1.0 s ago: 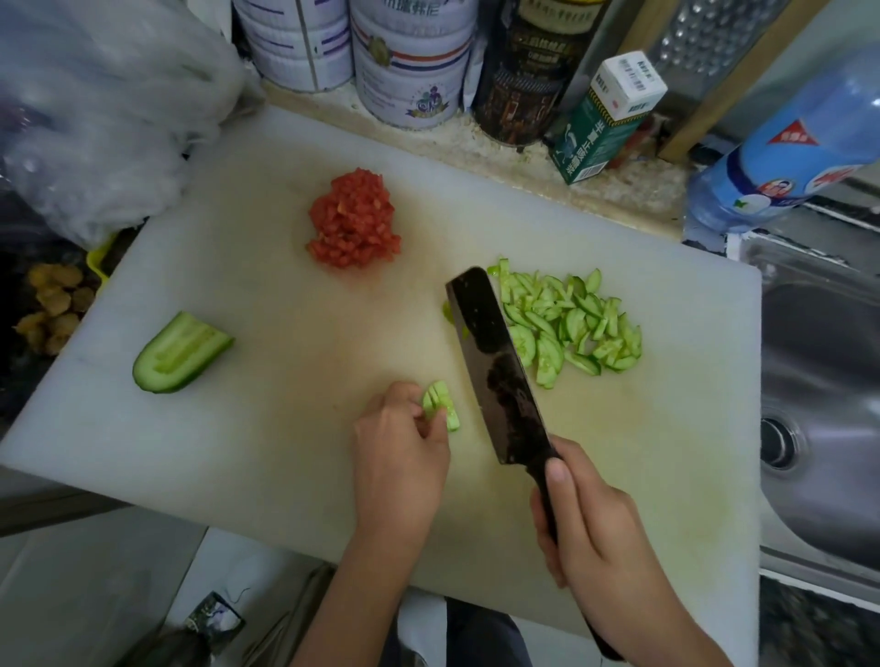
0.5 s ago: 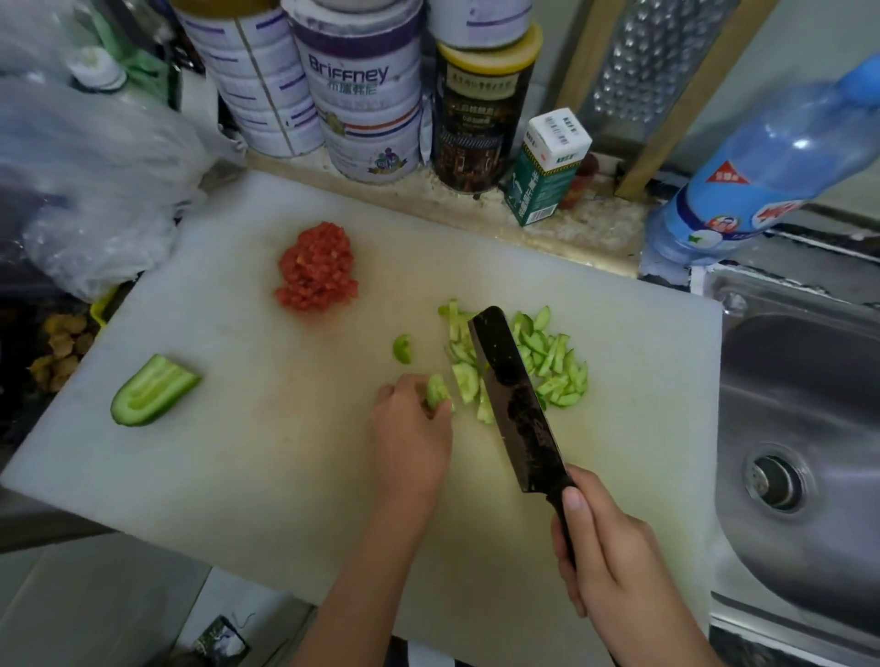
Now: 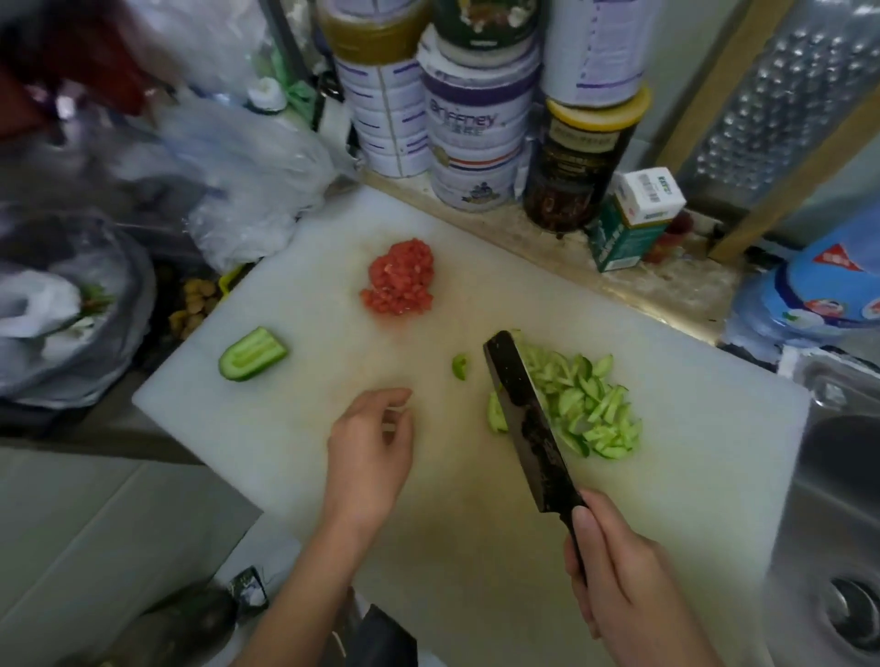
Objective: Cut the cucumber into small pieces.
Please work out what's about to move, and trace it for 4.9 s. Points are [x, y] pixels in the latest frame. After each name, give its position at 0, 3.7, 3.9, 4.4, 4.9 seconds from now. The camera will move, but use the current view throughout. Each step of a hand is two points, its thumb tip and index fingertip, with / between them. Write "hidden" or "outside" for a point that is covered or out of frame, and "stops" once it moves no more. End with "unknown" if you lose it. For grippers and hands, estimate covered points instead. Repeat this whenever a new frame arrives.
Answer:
black kitchen knife: [545, 470] hidden [386, 451] [372, 443] [378, 457]
halved cucumber chunk: [252, 353] hidden [347, 417] [339, 412] [340, 417]

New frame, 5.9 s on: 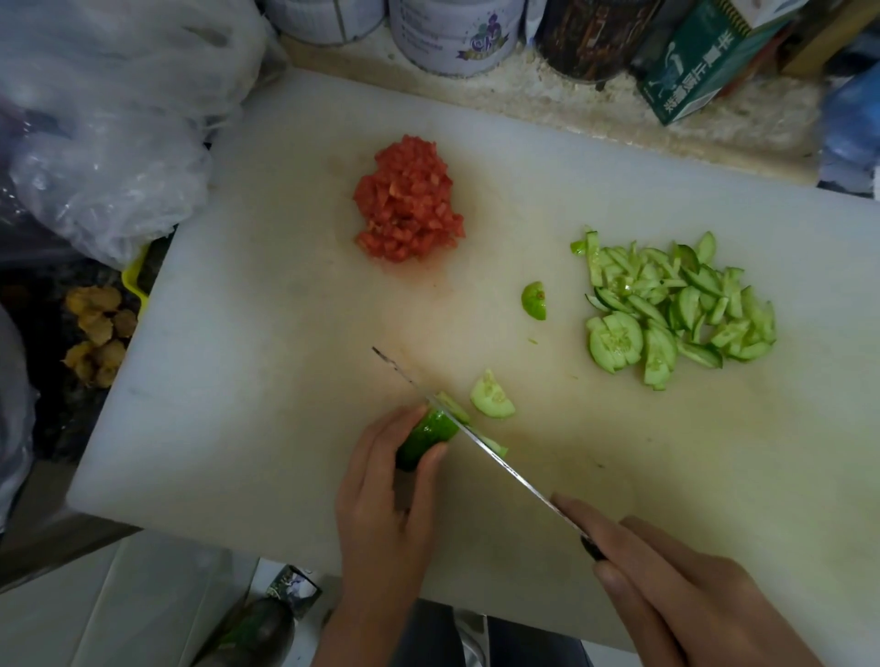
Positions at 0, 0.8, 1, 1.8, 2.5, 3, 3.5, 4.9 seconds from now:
black kitchen knife: [516, 476] [518, 477] [517, 479] [512, 484] [514, 449] [506, 483] [490, 474] [450, 518]
halved cucumber chunk: [426, 435] [424, 435] [425, 435] [419, 438] [419, 436] [420, 437] [419, 444] [377, 468]
left hand: [432, 442]/[425, 412] [433, 439]/[425, 407] [433, 441]/[423, 413] [434, 443]/[418, 415] [434, 445]/[418, 417] [429, 448]/[411, 415] [426, 460]/[402, 431] [385, 481]/[364, 450]
right hand: [600, 540]/[550, 480] [595, 538]/[543, 480] [600, 544]/[546, 486] [584, 547]/[534, 490] [592, 528]/[536, 486] [580, 550]/[530, 492] [551, 537]/[513, 483] [527, 600]/[476, 528]

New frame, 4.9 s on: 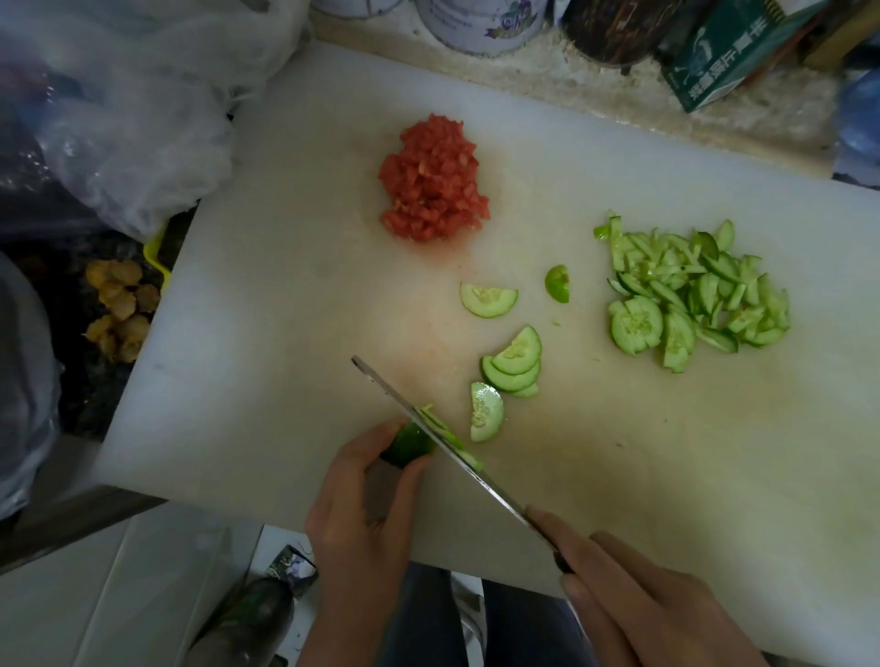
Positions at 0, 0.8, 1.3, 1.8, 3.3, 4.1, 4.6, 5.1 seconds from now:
black kitchen knife: [492, 488] [493, 493] [487, 502] [494, 479] [475, 475] [477, 515] [510, 505] [487, 521]
left hand: [417, 456]/[394, 426] [416, 463]/[397, 433] [411, 459]/[398, 432] [418, 465]/[396, 438] [410, 476]/[391, 445] [405, 476]/[392, 446] [433, 460]/[417, 430] [410, 481]/[392, 447]
right hand: [569, 564]/[520, 497] [578, 557]/[522, 504] [559, 568]/[517, 518] [574, 546]/[524, 496] [525, 528]/[490, 485] [553, 580]/[512, 521] [582, 584]/[530, 515] [564, 595]/[516, 524]

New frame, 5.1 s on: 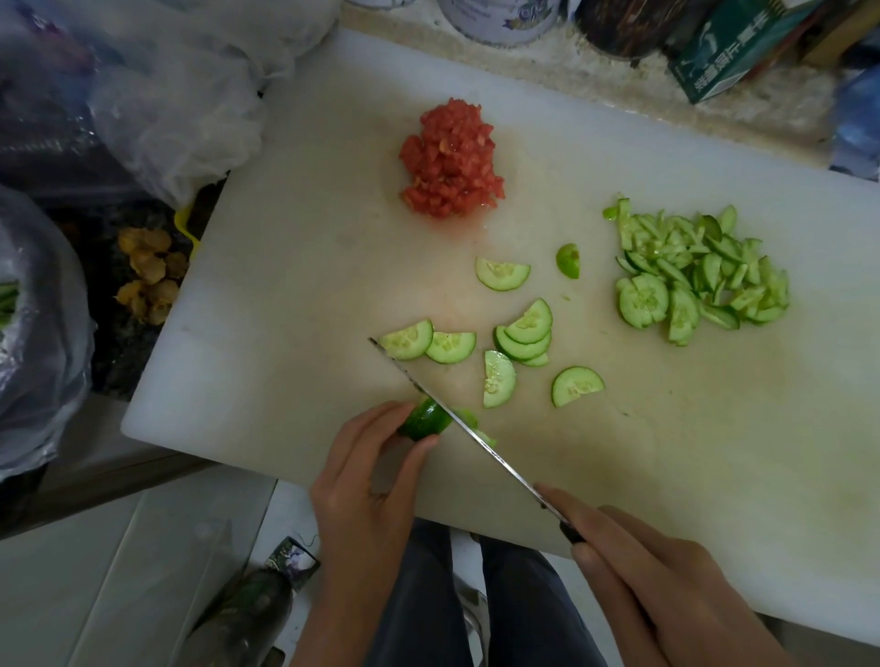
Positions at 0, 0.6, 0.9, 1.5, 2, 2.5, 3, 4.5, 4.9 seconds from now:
black kitchen knife: [505, 465] [496, 471] [489, 450] [499, 472] [500, 471] [508, 442] [577, 389] [836, 439] outside
halved cucumber chunk: [425, 419] [420, 426] [424, 423] [416, 428] [424, 435] [372, 413] [337, 375] stops
small stack of cucumber slices: hidden hidden hidden hidden hidden [445, 388] [513, 346] hidden [687, 409]
left hand: [427, 438]/[410, 407] [423, 441]/[410, 412] [422, 440]/[408, 412] [425, 440]/[406, 416] [427, 450]/[414, 428] [387, 431]/[361, 413] [369, 379]/[332, 355] [586, 414]/[644, 352] [665, 444]/[680, 408]
right hand: [579, 528]/[532, 469] [568, 526]/[527, 474] [542, 496]/[510, 448] [579, 529]/[534, 475] [569, 525]/[529, 476] [572, 496]/[530, 444] [636, 478]/[605, 420] outside/[856, 447] outside

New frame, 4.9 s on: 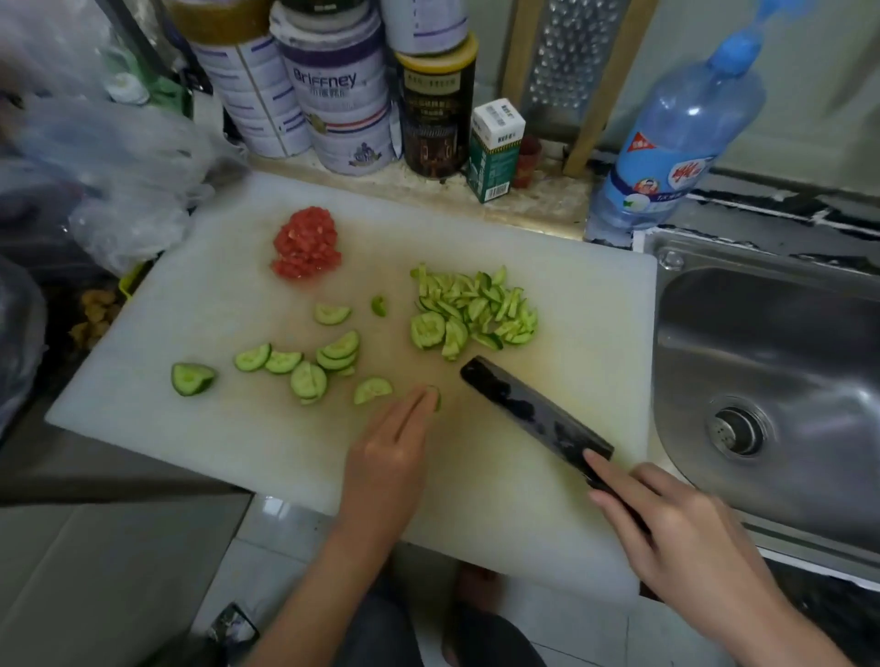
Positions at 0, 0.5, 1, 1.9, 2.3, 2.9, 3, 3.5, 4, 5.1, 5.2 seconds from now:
black kitchen knife: [561, 433] [519, 470] [495, 463] [462, 476] [457, 477] [453, 474] [457, 478] [466, 451] [469, 464] [462, 473] [461, 475]
small stack of cucumber slices: [433, 399] [454, 434] stops
left hand: [416, 425]/[423, 396] [435, 456]/[431, 431] [470, 469]/[463, 384] [448, 457]/[456, 435] [451, 454]/[454, 440] [450, 457]/[451, 444] [450, 455]/[450, 445] [448, 453]/[448, 442] [457, 461]/[462, 424] [456, 453]/[465, 427] [455, 452]/[463, 430]
right hand: [595, 498]/[581, 459] [545, 524]/[521, 497] [512, 520]/[496, 485] [456, 535]/[465, 488] [451, 535]/[461, 486] [443, 517]/[450, 481] [443, 529]/[449, 487] [462, 509]/[460, 467] [468, 517]/[467, 479] [450, 534]/[449, 486] [450, 535]/[449, 487]

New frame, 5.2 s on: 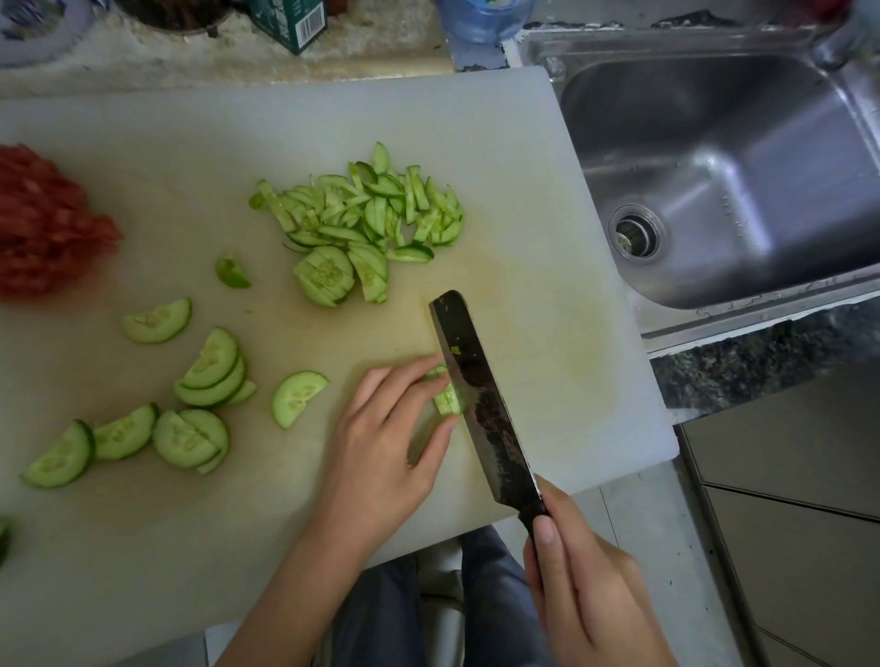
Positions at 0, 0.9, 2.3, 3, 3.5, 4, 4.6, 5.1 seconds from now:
black kitchen knife: [502, 448] [536, 387] [658, 305] [507, 405] [387, 416] [317, 430] [357, 437] [447, 415]
small stack of cucumber slices: [444, 393] [443, 394] [440, 261] stops
half-moon cucumber slice: [297, 396] [297, 396] [297, 396] [304, 391] [325, 388] stops
half-moon cucumber slice: [180, 440] [180, 440] [180, 440] [180, 440] hidden hidden [167, 455] [321, 398]
left hand: [449, 410]/[443, 380] [470, 421]/[439, 364] [451, 279]/[431, 269] [309, 415]/[276, 392] [246, 429]/[177, 414] [245, 425]/[170, 384] [198, 459]/[147, 425] [336, 413]/[308, 364]
right hand: [532, 528]/[500, 474] [585, 434]/[533, 419] [714, 332]/[668, 326] [580, 429]/[533, 429] [475, 466]/[418, 431] [388, 485]/[346, 446] [436, 494]/[381, 448] [525, 474]/[465, 431]

